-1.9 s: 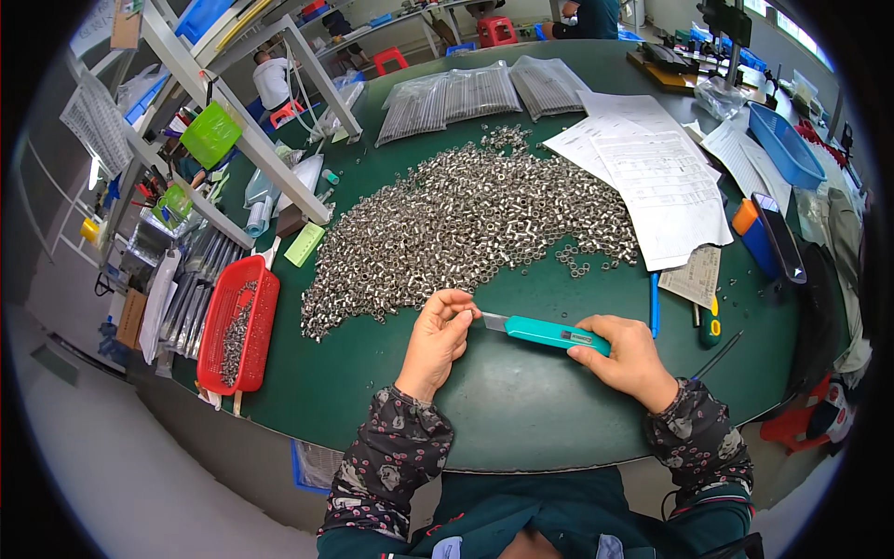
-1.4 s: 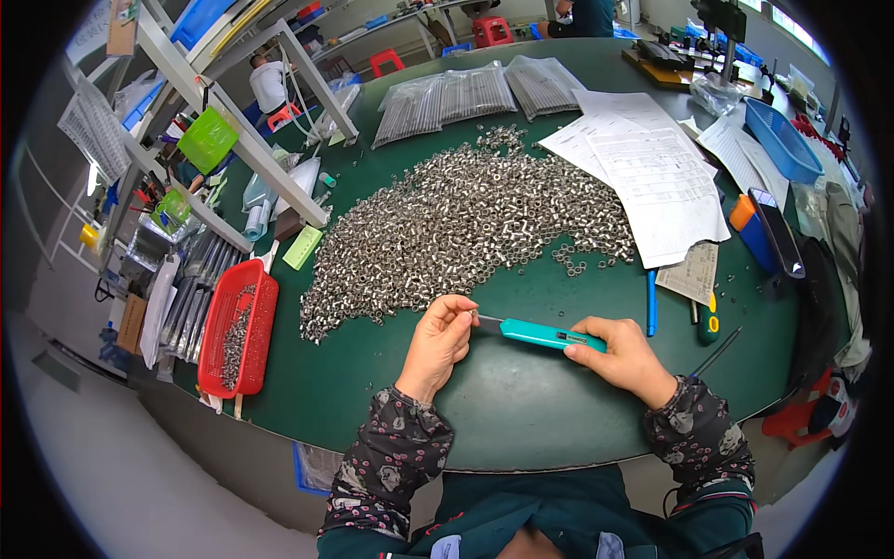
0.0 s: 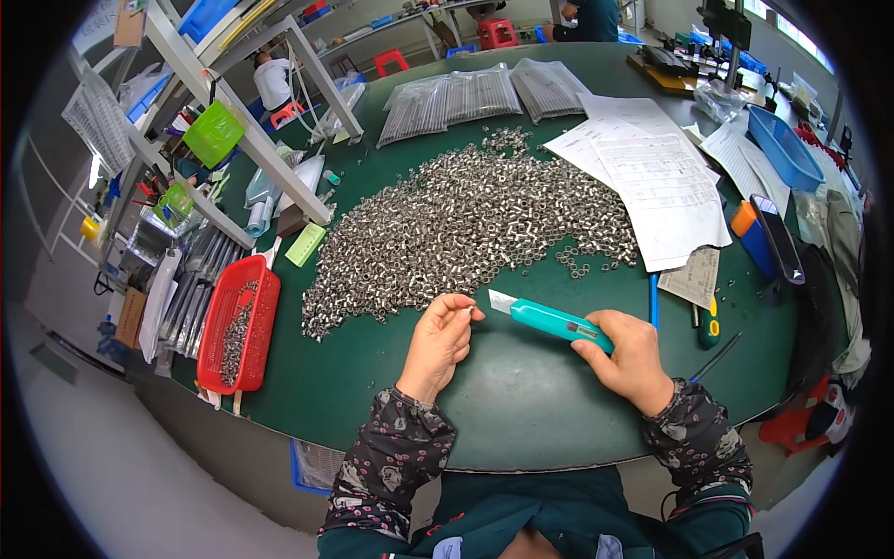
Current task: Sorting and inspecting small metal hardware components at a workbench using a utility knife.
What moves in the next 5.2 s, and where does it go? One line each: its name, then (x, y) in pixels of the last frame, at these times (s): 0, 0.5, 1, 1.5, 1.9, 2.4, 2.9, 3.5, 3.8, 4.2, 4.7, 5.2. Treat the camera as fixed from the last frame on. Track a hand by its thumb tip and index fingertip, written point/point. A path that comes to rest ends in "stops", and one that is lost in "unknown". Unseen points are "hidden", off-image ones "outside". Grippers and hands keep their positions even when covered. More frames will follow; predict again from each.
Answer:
teal utility knife: (550, 320) (546, 332) (546, 339) (547, 334) (545, 335) (612, 252) (607, 256) (548, 323) (544, 333) stops
small metal ring: hidden hidden hidden hidden hidden hidden hidden (467, 304) (472, 307) (476, 314) stops
left hand: (467, 312)/(469, 304) (471, 315)/(470, 305) (474, 317)/(475, 308) (467, 314)/(474, 306) (472, 318)/(479, 310) (482, 291)/(486, 300) (543, 263)/(544, 252) (458, 306)/(467, 295) (464, 309)/(470, 298) (469, 311)/(478, 308) (466, 309)/(477, 313) (467, 308)/(476, 317)
right hand: (577, 345)/(589, 327) (569, 353)/(580, 339) (570, 356)/(579, 345) (573, 353)/(584, 337) (571, 356)/(582, 336) (626, 290)/(626, 290) (621, 291)/(622, 290) (570, 344)/(580, 332) (567, 351)/(574, 341) (567, 354)/(572, 344) (568, 354)/(575, 343) (570, 354)/(581, 338)

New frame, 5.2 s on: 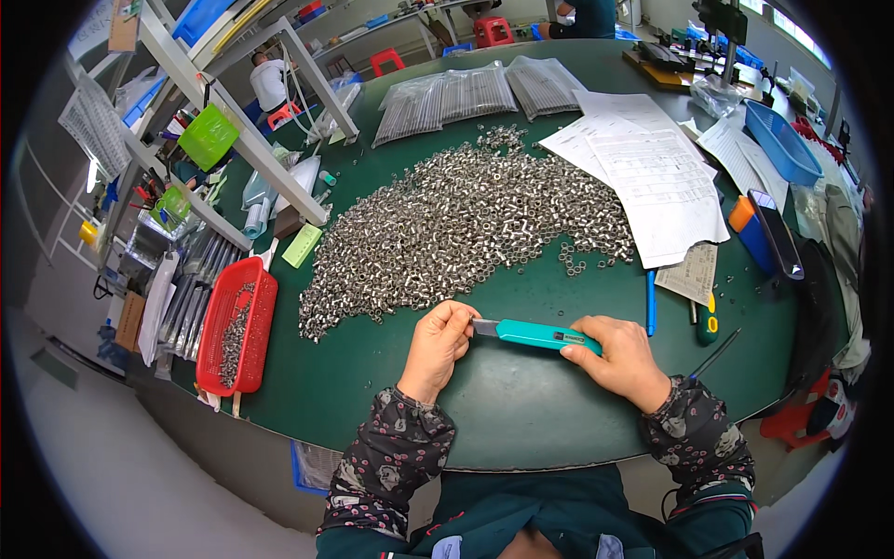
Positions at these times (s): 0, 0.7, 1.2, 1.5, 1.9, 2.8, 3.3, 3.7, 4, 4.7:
teal utility knife: (538, 335) (536, 339) (538, 345) (543, 345) (548, 343) (536, 338) (538, 337) (537, 333) (538, 330) (561, 307)
small metal ring: (472, 320) (471, 328) (473, 346) (480, 356) (491, 355) (468, 314) (471, 321) (470, 319) (471, 318) (461, 306)
left hand: (463, 307)/(473, 316) (465, 309)/(472, 326) (472, 327)/(469, 347) (482, 338)/(472, 359) (493, 344)/(481, 368) (462, 314)/(466, 304) (465, 317)/(471, 312) (463, 313)/(471, 312) (463, 311)/(471, 313) (452, 302)/(461, 301)
right hand: (567, 352)/(578, 336) (568, 355)/(579, 335) (574, 354)/(584, 332) (583, 350)/(591, 328) (594, 336)/(599, 323) (565, 353)/(571, 347) (566, 352)/(573, 341) (566, 348)/(580, 332) (569, 348)/(583, 327) (589, 332)/(597, 312)

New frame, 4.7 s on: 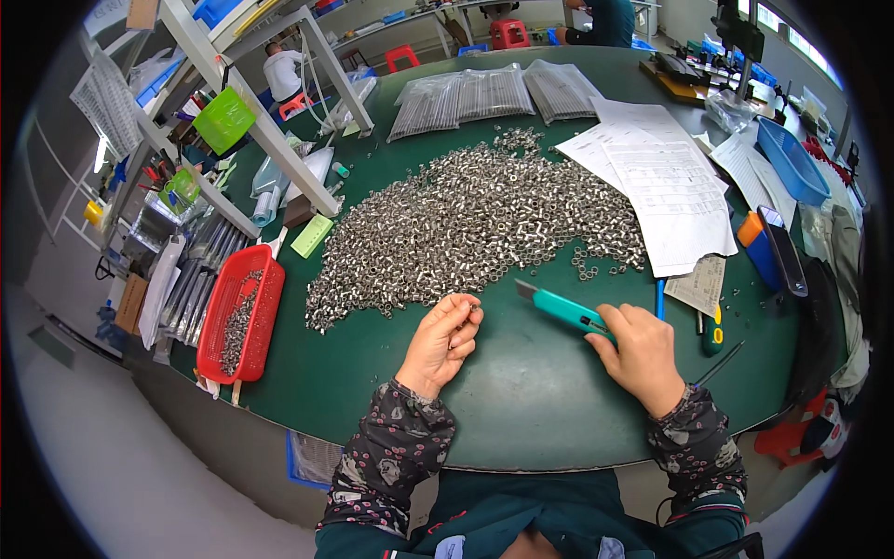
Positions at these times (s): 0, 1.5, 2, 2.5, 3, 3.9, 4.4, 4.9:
teal utility knife: (571, 312) (550, 338) (551, 335) (557, 320) (556, 325) (550, 340) (568, 311) (610, 265)
left hand: (463, 302)/(472, 301) (479, 314)/(485, 313) (471, 307)/(481, 309) (469, 307)/(481, 314) (470, 306)/(479, 301) (480, 315)/(483, 307) (473, 313)/(479, 310) (491, 285)/(493, 299)
right hand: (598, 339)/(607, 319) (575, 360)/(583, 335) (575, 360)/(581, 337) (585, 349)/(594, 324) (581, 351)/(590, 326) (575, 361)/(580, 344) (594, 340)/(606, 316) (623, 305)/(640, 285)

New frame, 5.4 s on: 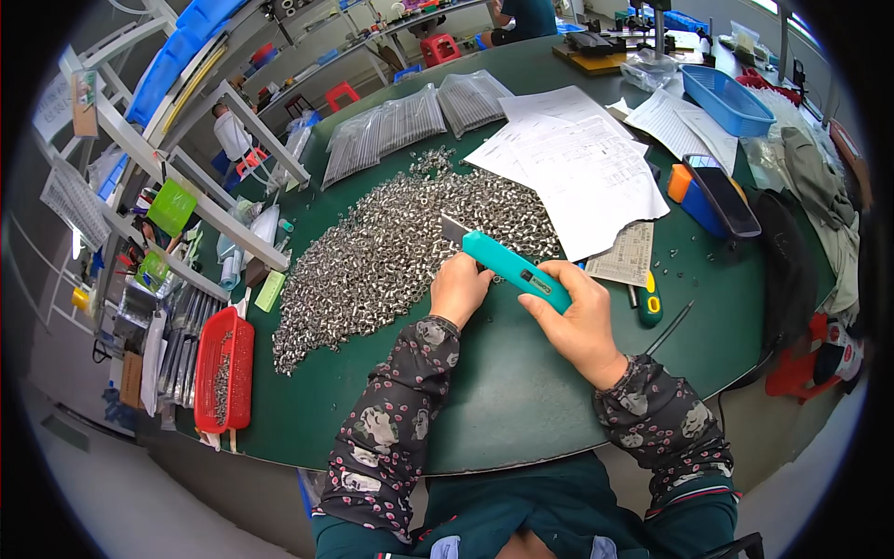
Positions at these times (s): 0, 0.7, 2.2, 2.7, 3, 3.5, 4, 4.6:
teal utility knife: (508, 264) (479, 331) (477, 337) (477, 340) (475, 342) (470, 343) (473, 331) (479, 338)
small metal ring: hidden (405, 319) (418, 333) (419, 336) (418, 341) (423, 355) (420, 340) (414, 327)
left hand: (487, 273)/(475, 268) (396, 319)/(404, 314) (407, 321)/(421, 328) (408, 322)/(421, 333) (411, 325)/(419, 342) (421, 339)/(418, 361) (411, 330)/(419, 341) (411, 330)/(413, 320)
right hand: (527, 299)/(541, 274) (504, 348)/(507, 328) (507, 353)/(507, 329) (509, 354)/(507, 328) (509, 355)/(506, 329) (517, 344)/(505, 320) (521, 337)/(509, 312) (505, 356)/(507, 336)

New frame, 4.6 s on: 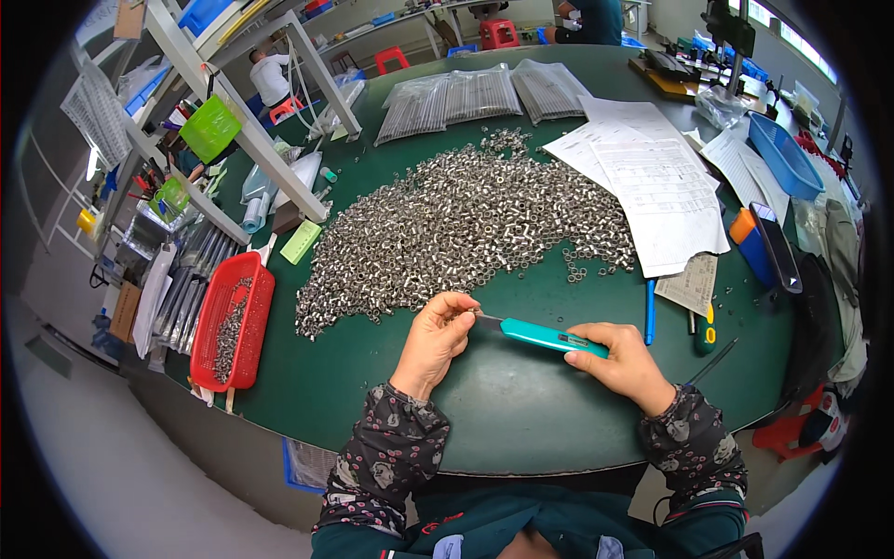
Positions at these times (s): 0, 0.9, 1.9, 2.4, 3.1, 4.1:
right hand: (568, 360)/(570, 338) (575, 353)/(581, 327) (580, 348)/(585, 321) (570, 358)/(574, 336) stops

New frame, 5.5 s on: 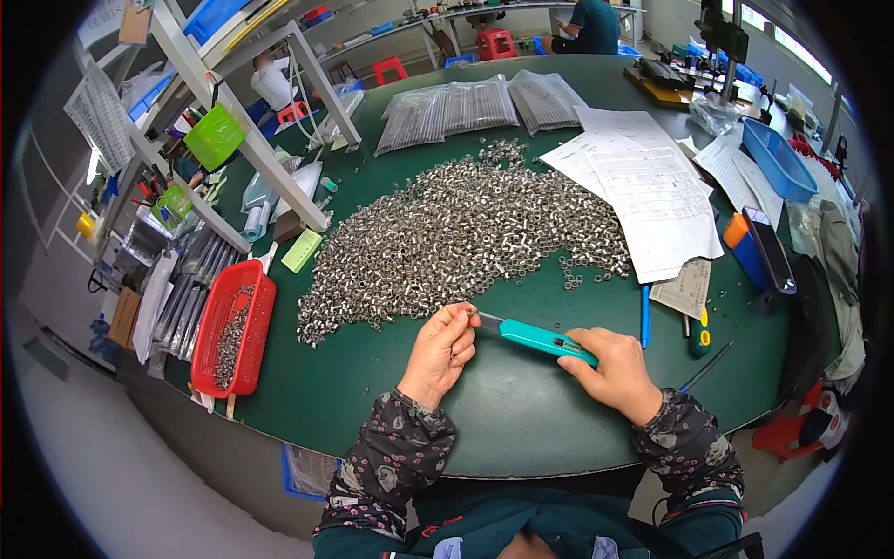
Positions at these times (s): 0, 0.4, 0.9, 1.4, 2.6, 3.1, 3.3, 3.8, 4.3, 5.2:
teal utility knife: (539, 338) (540, 339) (546, 332) (542, 340) (545, 338) (554, 317) (553, 323) (549, 325) (542, 341) (552, 315)
right hand: (564, 361)/(571, 339) (569, 362)/(575, 339) (568, 355)/(576, 333) (566, 361)/(569, 342) (569, 359)/(576, 340) (575, 351)/(585, 328) (577, 349)/(586, 326) (579, 349)/(584, 326) (566, 362)/(569, 342) (583, 344)/(588, 319)

